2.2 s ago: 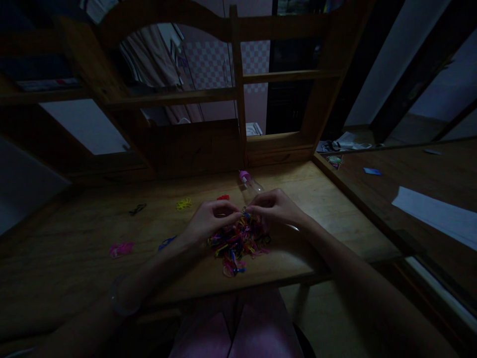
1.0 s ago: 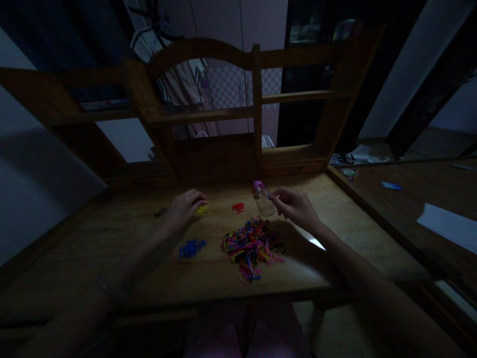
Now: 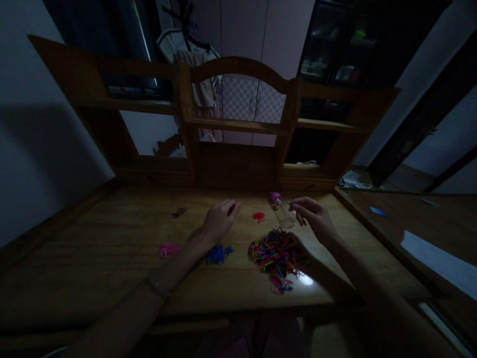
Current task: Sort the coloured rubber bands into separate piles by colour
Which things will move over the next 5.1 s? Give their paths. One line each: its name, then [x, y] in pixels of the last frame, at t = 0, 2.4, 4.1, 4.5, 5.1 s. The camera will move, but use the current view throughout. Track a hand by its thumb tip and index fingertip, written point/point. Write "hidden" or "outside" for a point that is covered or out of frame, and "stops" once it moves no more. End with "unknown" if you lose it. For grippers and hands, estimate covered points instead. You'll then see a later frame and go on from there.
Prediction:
left hand: [240, 204]/[238, 212] [208, 284]/[204, 263] unknown
right hand: [294, 207]/[292, 207] [338, 314]/[321, 297] unknown

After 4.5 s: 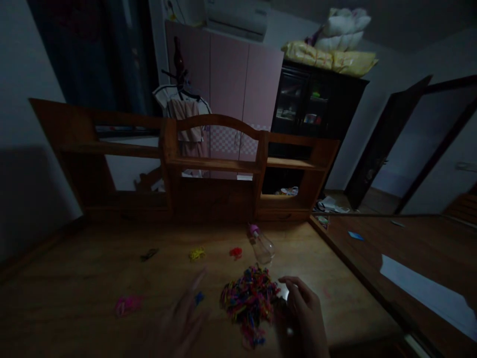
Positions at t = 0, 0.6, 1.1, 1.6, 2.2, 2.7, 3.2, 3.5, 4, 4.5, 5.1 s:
yellow rubber band: hidden hidden hidden hidden hidden hidden hidden hidden hidden [278, 283] [199, 251]
left hand: [204, 309]/[204, 278] [228, 265]/[239, 257] [225, 265]/[233, 263] [225, 268]/[232, 266] [229, 271]/[235, 272] [228, 269]/[234, 270] [228, 272]/[235, 272] [229, 275]/[234, 274] [229, 276]/[235, 274] [229, 276]/[235, 275] [191, 231]/[196, 231]
right hand: [288, 283]/[280, 285] [284, 283]/[277, 286] [282, 316]/[278, 303] [275, 325]/[273, 305] [278, 318]/[278, 307] [280, 317]/[277, 308] [275, 301]/[270, 291] [278, 296]/[274, 293] [284, 291]/[282, 285] [282, 288]/[281, 282] [207, 251]/[201, 250]

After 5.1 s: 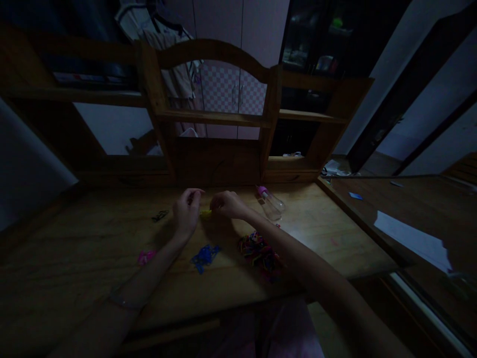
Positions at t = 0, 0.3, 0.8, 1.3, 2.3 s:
left hand: [199, 192]/[204, 193] [206, 195]/[210, 196] [219, 203]/[223, 203] [219, 204]/[222, 205] [229, 207]/[231, 210]
right hand: [217, 211]/[211, 210] [229, 201]/[226, 201] [293, 252]/[288, 248] [286, 254]/[274, 243] [277, 238]/[270, 235]

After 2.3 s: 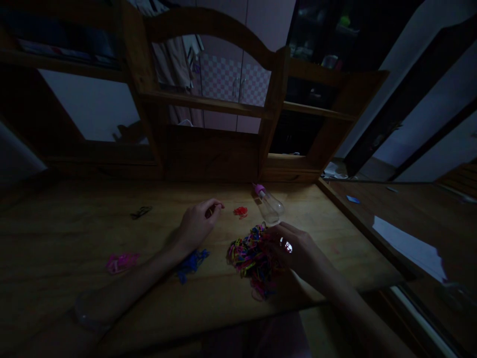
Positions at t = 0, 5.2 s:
left hand: [222, 205]/[224, 208] [263, 250]/[267, 249]
right hand: [275, 243]/[267, 239] [293, 249]/[292, 251]

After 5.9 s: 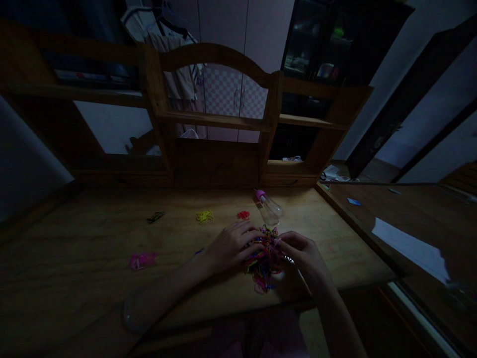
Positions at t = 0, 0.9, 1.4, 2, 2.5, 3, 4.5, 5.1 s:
pink rubber band: [277, 242] [280, 236] [267, 222] [140, 252] hidden hidden hidden hidden
left hand: [262, 247]/[266, 239] [259, 244]/[259, 244] [258, 243]/[254, 246] unknown
right hand: [278, 243]/[277, 243] [283, 237]/[280, 234] [269, 220]/[270, 218] [147, 250]/[145, 247] [186, 197]/[182, 200] [290, 246]/[287, 244] [258, 263]/[253, 260] [268, 239]/[265, 235]

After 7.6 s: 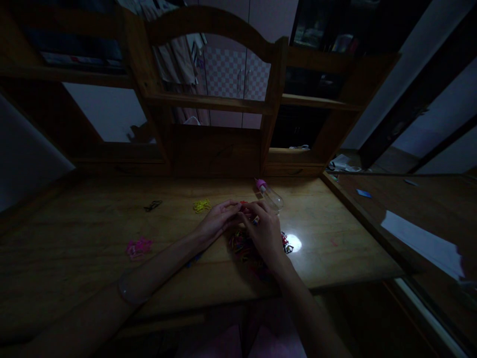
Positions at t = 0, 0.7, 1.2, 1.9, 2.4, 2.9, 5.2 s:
black rubber band: [241, 211] [240, 210] [150, 203] [155, 208] [155, 208] hidden hidden
black rubber band: hidden hidden hidden hidden [246, 231] [152, 209] hidden
left hand: [242, 206]/[243, 205] [239, 205]/[242, 204] [152, 191]/[152, 192] [265, 239]/[265, 227] [248, 226]/[249, 226] [161, 203]/[160, 203] [136, 248]/[144, 238]
right hand: [244, 214]/[240, 207] [274, 219]/[271, 220] [277, 230]/[275, 230] [275, 236]/[273, 233] [274, 237]/[270, 235] [275, 236]/[270, 230] [297, 234]/[291, 234]

